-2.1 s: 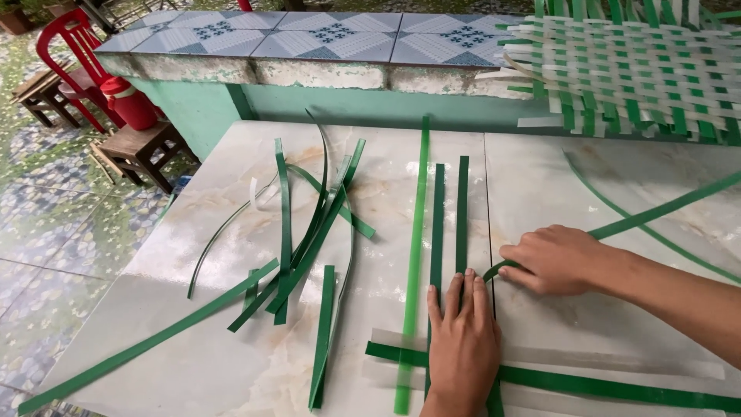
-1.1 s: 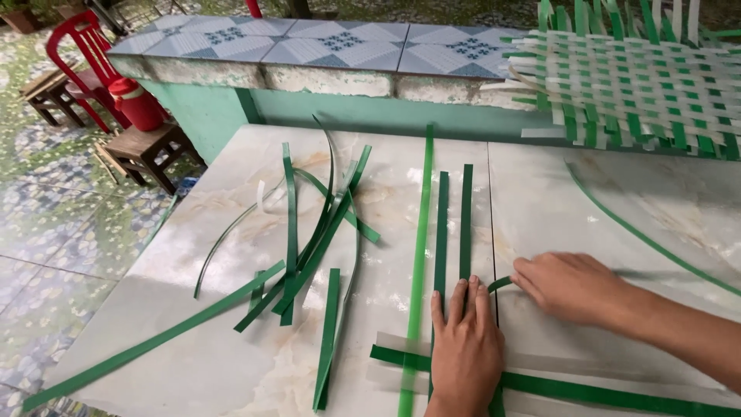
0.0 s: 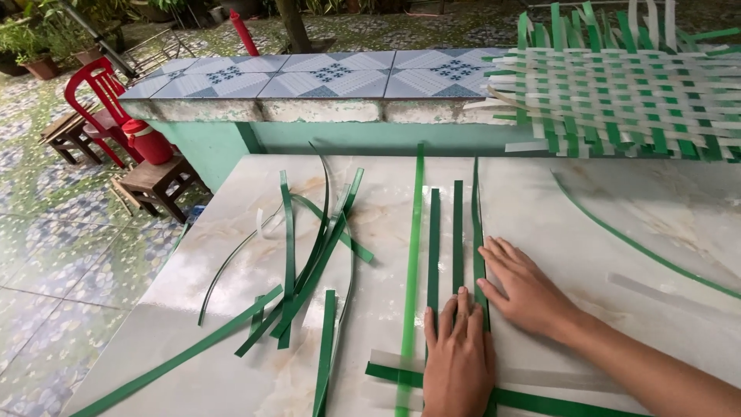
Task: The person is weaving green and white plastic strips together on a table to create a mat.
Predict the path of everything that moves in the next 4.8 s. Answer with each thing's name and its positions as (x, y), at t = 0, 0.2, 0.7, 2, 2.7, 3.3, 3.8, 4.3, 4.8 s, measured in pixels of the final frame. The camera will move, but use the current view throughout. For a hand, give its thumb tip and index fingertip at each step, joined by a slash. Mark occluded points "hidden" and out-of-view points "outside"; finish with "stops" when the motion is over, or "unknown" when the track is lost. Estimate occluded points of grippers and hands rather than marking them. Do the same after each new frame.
long twisted green plastic strip: (479, 278) (475, 280) (492, 320) stops
left hand: (485, 332)/(481, 312) (483, 329)/(478, 301) (461, 329)/(463, 288) (460, 372)/(465, 337) (429, 388)/(455, 344) outside/(461, 349) (363, 378)/(369, 328) (391, 410)/(387, 340) (414, 406)/(402, 344)
right hand: (478, 280)/(479, 246) (474, 280)/(474, 247) (497, 292)/(491, 257) outside/(478, 350) outside/(490, 340) outside/(498, 347) outside/(499, 350) stops

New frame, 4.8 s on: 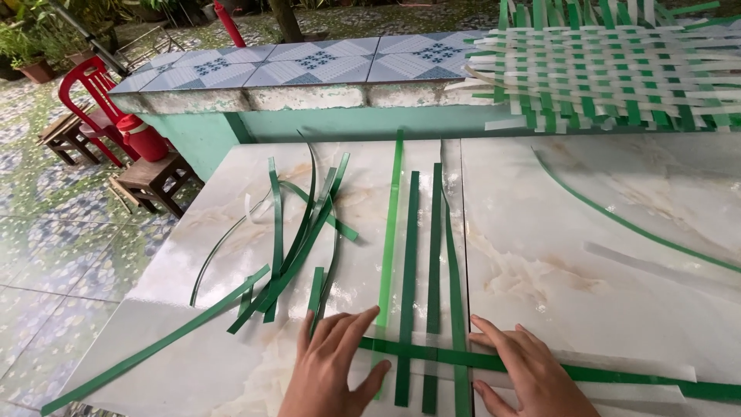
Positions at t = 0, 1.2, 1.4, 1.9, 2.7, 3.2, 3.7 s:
dark green plastic strip: (331, 281) (328, 273) (331, 269) (361, 252) (337, 263) (334, 279) (334, 279)
dark green plastic strip: (310, 239) (310, 239) (310, 239) (310, 239) (310, 239) (310, 239) (301, 251)
left hand: (388, 366)/(376, 309) (320, 349)/(314, 346) (324, 342)/(319, 341) (350, 351)/(347, 345) (325, 345)/(323, 350) (283, 300)/(269, 292) (283, 300)/(285, 299)
right hand: (474, 384)/(471, 319) (470, 378)/(469, 359) (468, 379)/(468, 360) (465, 377)/(467, 359) (475, 370)/(476, 342) stops

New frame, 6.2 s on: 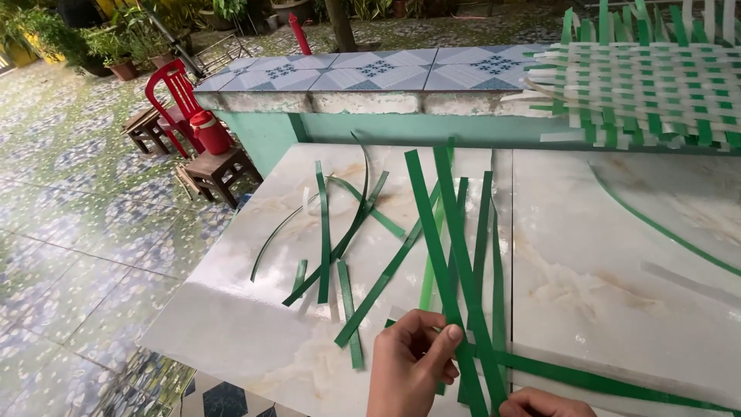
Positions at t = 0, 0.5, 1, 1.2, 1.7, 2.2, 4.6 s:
dark green plastic strip: hidden hidden (519, 278) (714, 243) outside outside (540, 385)
curved green plastic strip: (441, 272) (439, 275) (445, 277) (435, 285) (573, 294) (635, 284) (642, 248)
left hand: (459, 326)/(453, 334) (459, 331)/(451, 341) (466, 334)/(460, 346) (458, 340)/(451, 349) (586, 314)/(571, 307) (624, 268)/(601, 265) (483, 348)/(501, 375)

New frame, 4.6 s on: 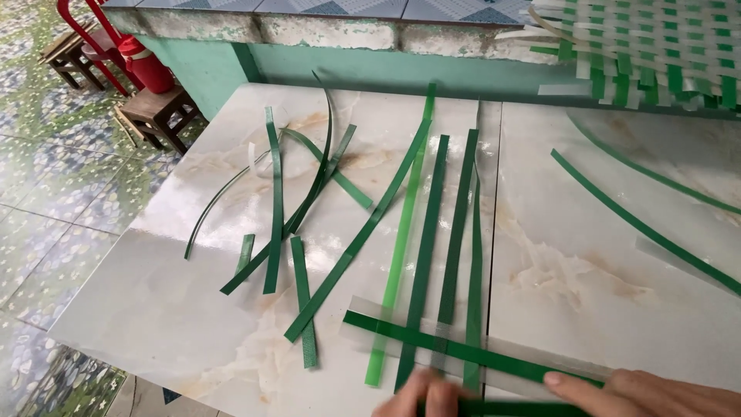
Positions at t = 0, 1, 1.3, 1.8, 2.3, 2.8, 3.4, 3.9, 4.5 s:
dark green plastic strip: (521, 408) (591, 326) (583, 332) (574, 338) (576, 348) (600, 344) (604, 339) (590, 343) (588, 342)
left hand: (456, 354)/(474, 383) (484, 357)/(425, 281) (465, 345)/(425, 274) (419, 321)/(436, 268) (420, 312)/(451, 281) (420, 307)/(450, 291) (422, 312)/(448, 291) (420, 311)/(446, 284) (390, 326)/(392, 283)
right hand: outside/(542, 386) (552, 324)/(547, 327) (531, 324)/(542, 341) (514, 327)/(537, 341) (509, 339)/(528, 339) (505, 337)/(497, 314) (480, 354)/(487, 315) (482, 356)/(476, 314) (505, 345)/(484, 317)

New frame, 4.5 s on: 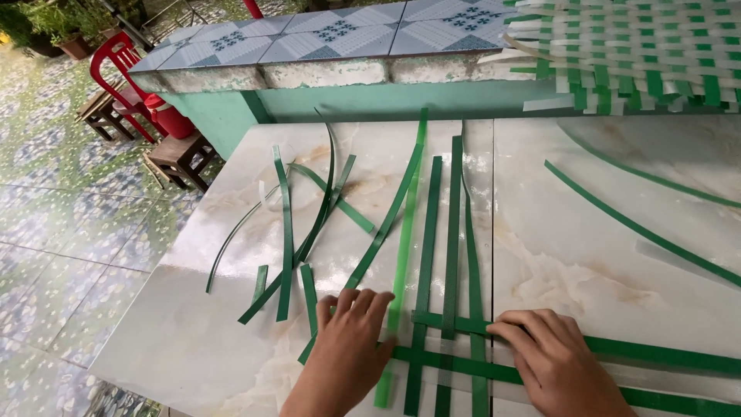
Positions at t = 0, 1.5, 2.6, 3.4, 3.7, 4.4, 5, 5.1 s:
dark green plastic strip: (591, 345) (545, 344) (522, 342) (518, 342) stops
left hand: (395, 340)/(395, 299) (461, 401)/(435, 350) (459, 406)/(435, 351) (457, 406)/(432, 352) (457, 405)/(432, 355) (459, 402)/(432, 352) (458, 392)/(432, 341) (455, 388)/(440, 337)
right hand: (511, 353)/(488, 327) (532, 353)/(521, 340) (507, 349)/(491, 329) (499, 350)/(486, 330) (501, 347)/(486, 335) (494, 380)/(488, 332) stops

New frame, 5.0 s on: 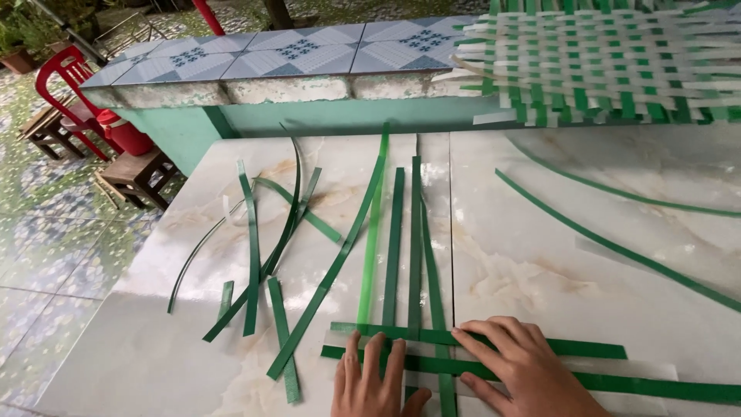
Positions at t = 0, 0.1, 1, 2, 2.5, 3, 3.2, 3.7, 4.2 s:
curved green plastic strip: (602, 242) (602, 242) (602, 242) (554, 231) (601, 217) (608, 198) (644, 210) (550, 226) (543, 228)
left hand: (428, 392)/(401, 344) (425, 389)/(408, 339) (409, 388)/(416, 337) (447, 403)/(447, 374) (414, 408)/(414, 393) outside/(427, 402) outside/(425, 409) (459, 379)/(440, 322) (451, 369)/(436, 323)
right hand: (459, 378)/(449, 332) (459, 378)/(450, 328) (441, 401)/(434, 322) (615, 268)/(620, 259) (668, 260)/(669, 272) (679, 280)/(663, 287) (658, 309)/(642, 286) (574, 266)/(550, 276) (522, 294)/(522, 281)

